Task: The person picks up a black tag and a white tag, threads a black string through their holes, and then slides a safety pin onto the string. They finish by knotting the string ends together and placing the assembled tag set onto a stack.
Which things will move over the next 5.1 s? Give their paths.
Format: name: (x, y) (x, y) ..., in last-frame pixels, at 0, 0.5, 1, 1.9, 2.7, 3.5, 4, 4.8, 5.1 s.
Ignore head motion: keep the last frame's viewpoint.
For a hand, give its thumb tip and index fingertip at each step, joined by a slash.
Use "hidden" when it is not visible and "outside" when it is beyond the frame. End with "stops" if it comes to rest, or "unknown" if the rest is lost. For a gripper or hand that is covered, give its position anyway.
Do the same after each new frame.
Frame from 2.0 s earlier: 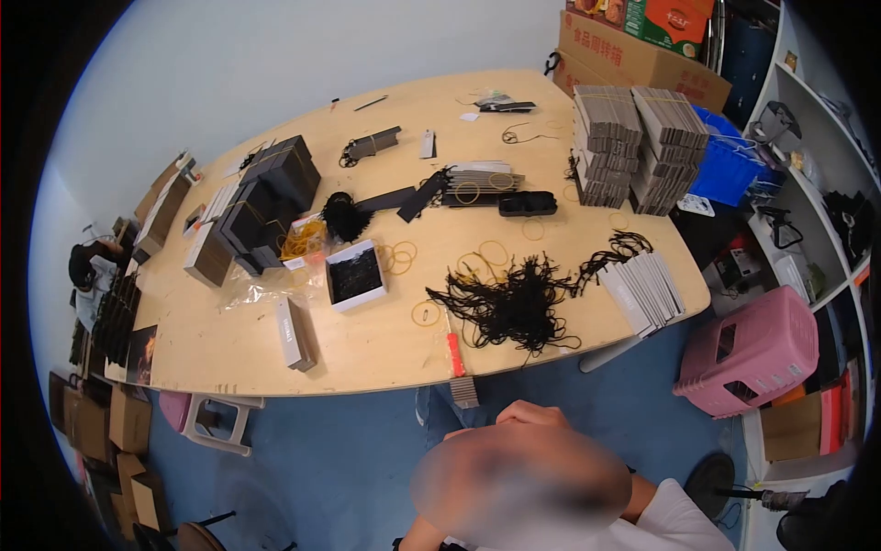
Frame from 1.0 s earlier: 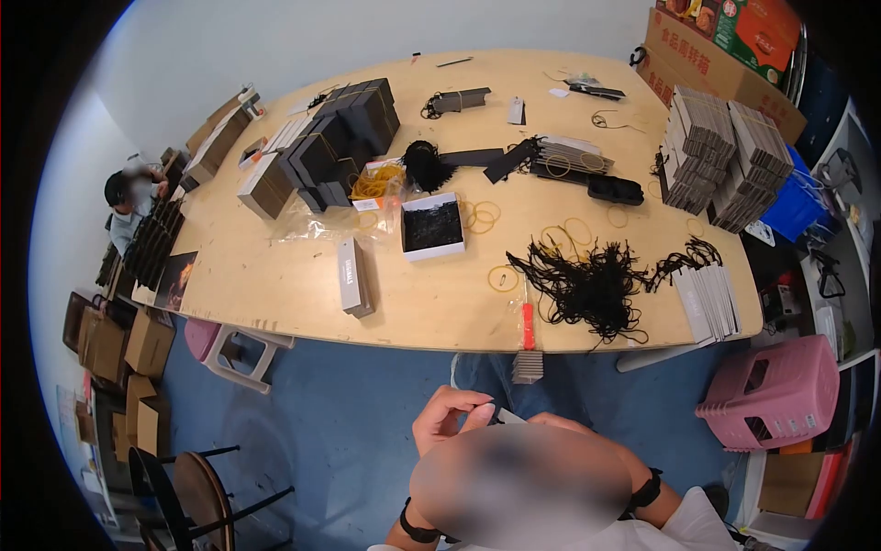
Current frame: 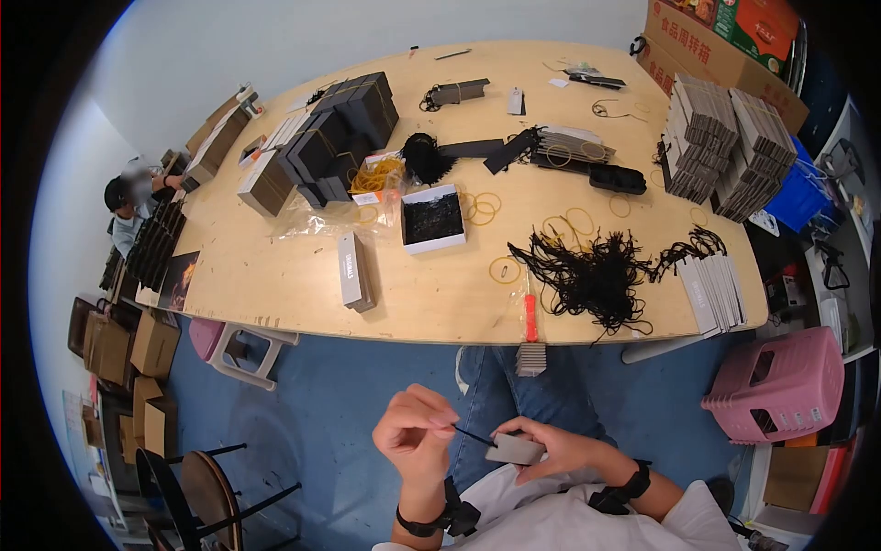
grey and black tag set with string: (515, 449) (538, 437) (486, 438) (598, 398) (696, 288) (693, 298) stops
black string: hidden hidden hidden hidden hidden hidden (568, 290) (523, 339) (519, 342)
small black safety pin: hidden hidden hidden hidden hidden hidden (490, 307) (514, 344) (510, 347)
left hand: (459, 433)/(438, 426) (382, 392)/(378, 393) (432, 444)/(425, 438) (486, 360)/(485, 357) (487, 372)/(487, 351) (502, 271)/(495, 270) (484, 312)/(481, 311) (514, 354)/(513, 344) (513, 356)/(503, 343)
right hand: (517, 480)/(494, 439) (526, 444)/(522, 441) (467, 456)/(452, 414) (608, 411)/(598, 381) (701, 310)/(709, 292) (582, 306)/(585, 300) (558, 290)/(565, 287) (534, 339)/(528, 332) (534, 345)/(529, 337)

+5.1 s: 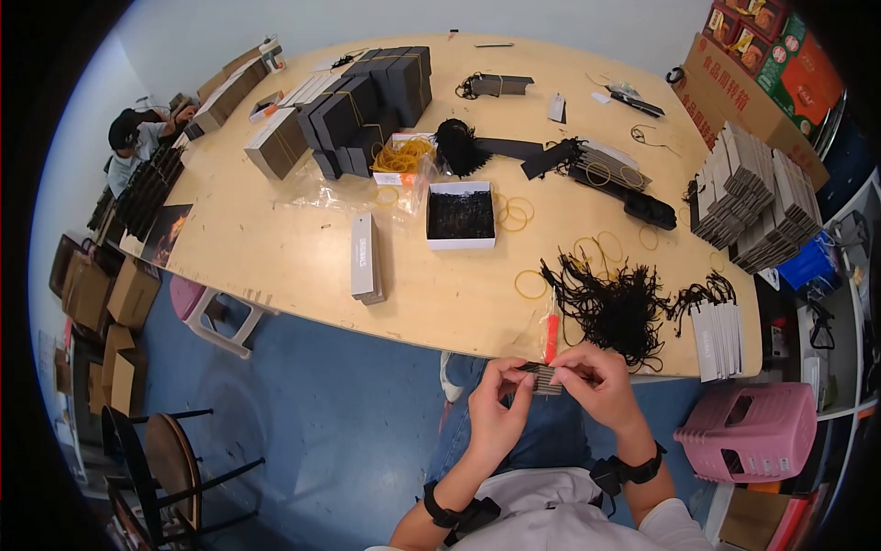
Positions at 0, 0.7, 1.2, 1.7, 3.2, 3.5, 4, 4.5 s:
black string: (542, 366) (543, 366) (543, 367) (546, 369) (565, 343) (589, 369) (583, 391) (566, 418)
small black safety pin: (530, 369) (530, 368) (533, 369) (542, 373) (476, 342) hidden hidden hidden
left hand: (531, 379)/(523, 363) (532, 380)/(519, 361) (537, 382)/(523, 362) (545, 382)/(539, 364) (473, 344)/(472, 341) (555, 424)/(561, 419) (555, 411)/(561, 402) (572, 452)/(578, 448)
right hand: (560, 373)/(556, 363) (554, 377)/(554, 360) (552, 374)/(551, 369) (552, 373)/(549, 369) (666, 333)/(655, 337) (611, 360)/(611, 348) (588, 419)/(600, 411) (574, 429)/(565, 418)

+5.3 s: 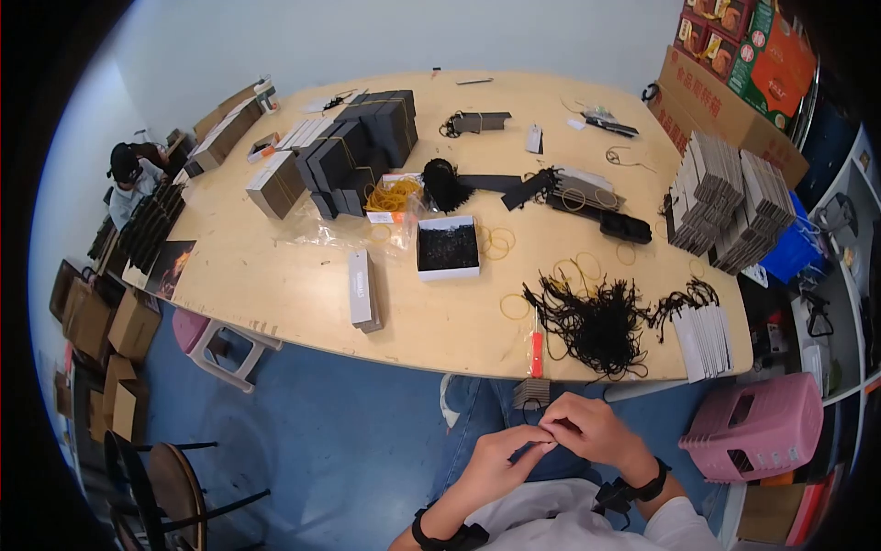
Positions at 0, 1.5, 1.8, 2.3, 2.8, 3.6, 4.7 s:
black string: (545, 430) (551, 477) (546, 464) (533, 438) (529, 436) (533, 443) (531, 443)
left hand: (546, 446)/(550, 438) (552, 464)/(557, 464) (549, 459)/(553, 459) (531, 444)/(527, 436) (513, 437)/(519, 435) (529, 449)/(533, 447) (521, 444)/(526, 442)
right hand: (550, 427)/(548, 422) (560, 455)/(553, 447) (554, 454)/(553, 450) (551, 431)/(551, 428) (536, 433)/(542, 427) (537, 438)/(538, 434) (535, 438)/(534, 436)

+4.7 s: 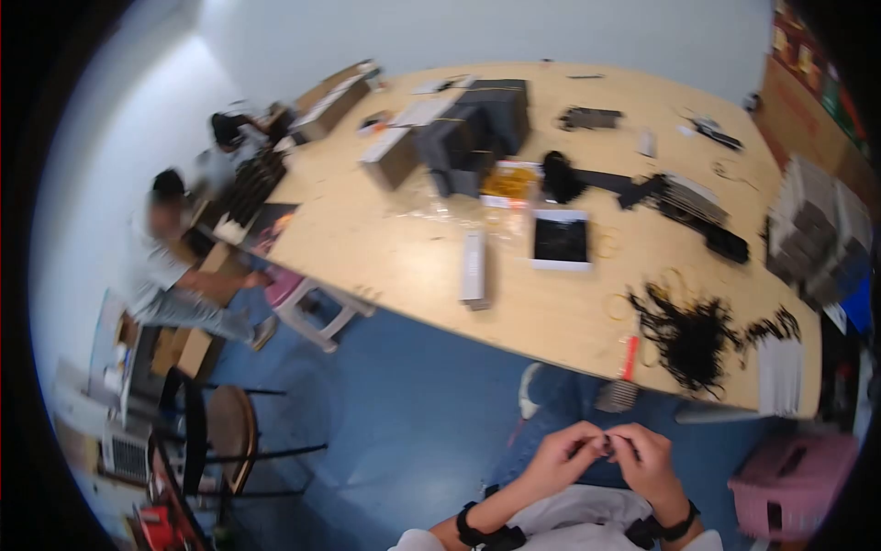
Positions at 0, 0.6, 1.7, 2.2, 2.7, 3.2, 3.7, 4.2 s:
black string: (607, 444) (595, 437) (604, 438) (604, 440) (607, 442) (600, 444) (604, 469) (634, 440)
left hand: (598, 442)/(603, 441) (592, 440)/(593, 433) (596, 435)/(598, 437) (595, 440)/(596, 440) (597, 442)/(600, 441) (597, 439)/(590, 438) (593, 470)/(598, 460) (593, 443)/(596, 437)
right hand: (613, 439)/(613, 436) (605, 443)/(606, 437) (612, 444)/(610, 431) (614, 445)/(614, 441) (616, 445)/(614, 440) (603, 453)/(605, 445) (610, 485)/(612, 480) (672, 441)/(675, 443)

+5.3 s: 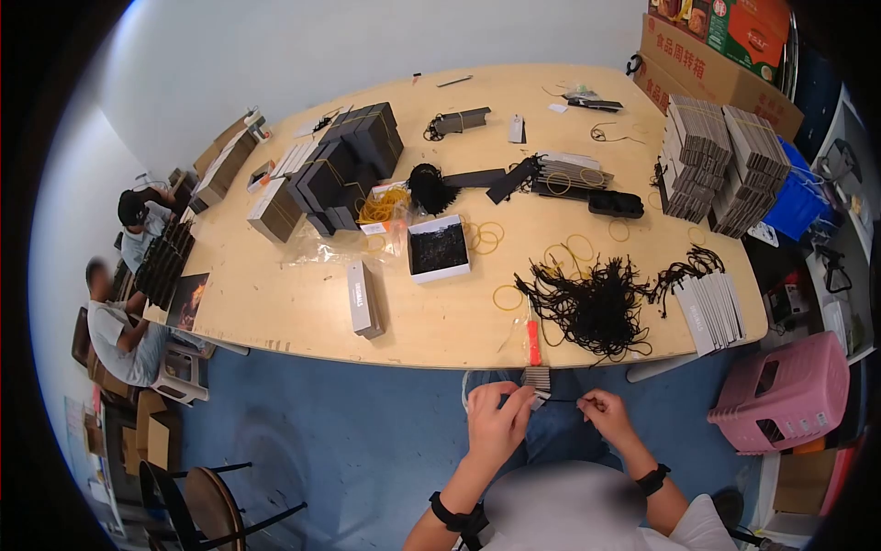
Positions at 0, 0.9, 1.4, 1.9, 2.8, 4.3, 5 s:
black string: (560, 401) (559, 410) (557, 420) (551, 422) (541, 436) (508, 410) (572, 383)
grey and black tag set: (538, 398) (554, 421) (546, 435) (538, 417) (539, 450) (577, 413) (644, 379)
left hand: (528, 401)/(531, 390) (539, 412)/(537, 408) (536, 409)/(535, 406) (534, 420)/(534, 420) (533, 433)/(539, 421) (470, 404)/(469, 397) (534, 401)/(536, 393)
right hand: (579, 404)/(579, 406) (581, 404)/(576, 404) (582, 409)/(577, 408) (567, 424)/(569, 416) (530, 469)/(524, 437) (605, 419)/(603, 401) (678, 391)/(673, 384)

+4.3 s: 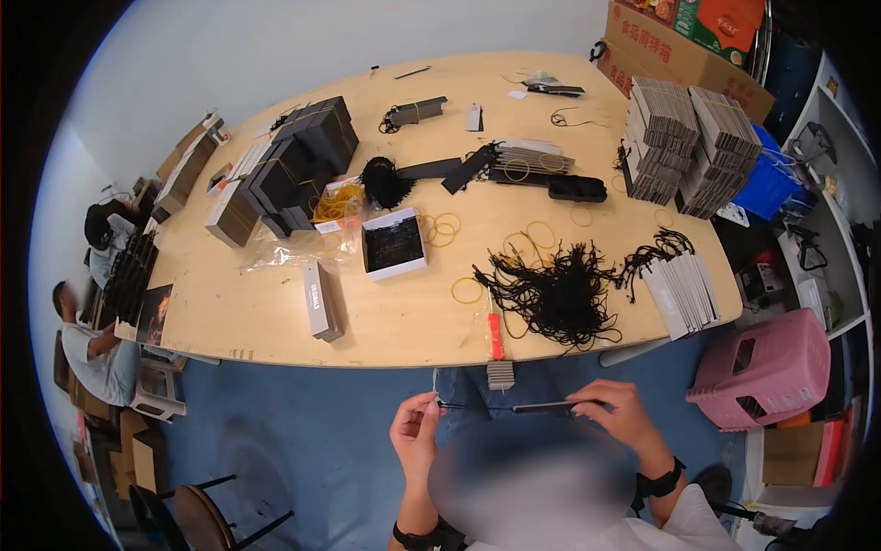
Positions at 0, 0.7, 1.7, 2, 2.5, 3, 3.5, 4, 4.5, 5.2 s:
black string: (475, 408) (539, 376) (515, 425) (498, 432) (496, 428) (480, 424) (480, 414) (598, 312) (630, 273) (630, 273)
grey and black tag set: (546, 406) (614, 369) (553, 407) (537, 415) (535, 421) (537, 414) (565, 406) (660, 316) (656, 298) (659, 295)
left hand: (434, 404)/(432, 396) (500, 398)/(501, 389) (503, 427)/(503, 416) (505, 438)/(499, 424) (494, 433)/(490, 426) (464, 423)/(458, 420) (438, 418)/(432, 414) (538, 370)/(543, 357) (466, 399)/(470, 393) (457, 411)/(462, 407)
right hand: (577, 411)/(573, 392) (652, 379)/(647, 372) (579, 390)/(578, 363) (552, 404)/(555, 385) (549, 412)/(548, 396) (567, 404)/(565, 391) (595, 401)/(592, 390) (685, 334)/(686, 329) (669, 324)/(675, 324) (670, 317)/(677, 320)

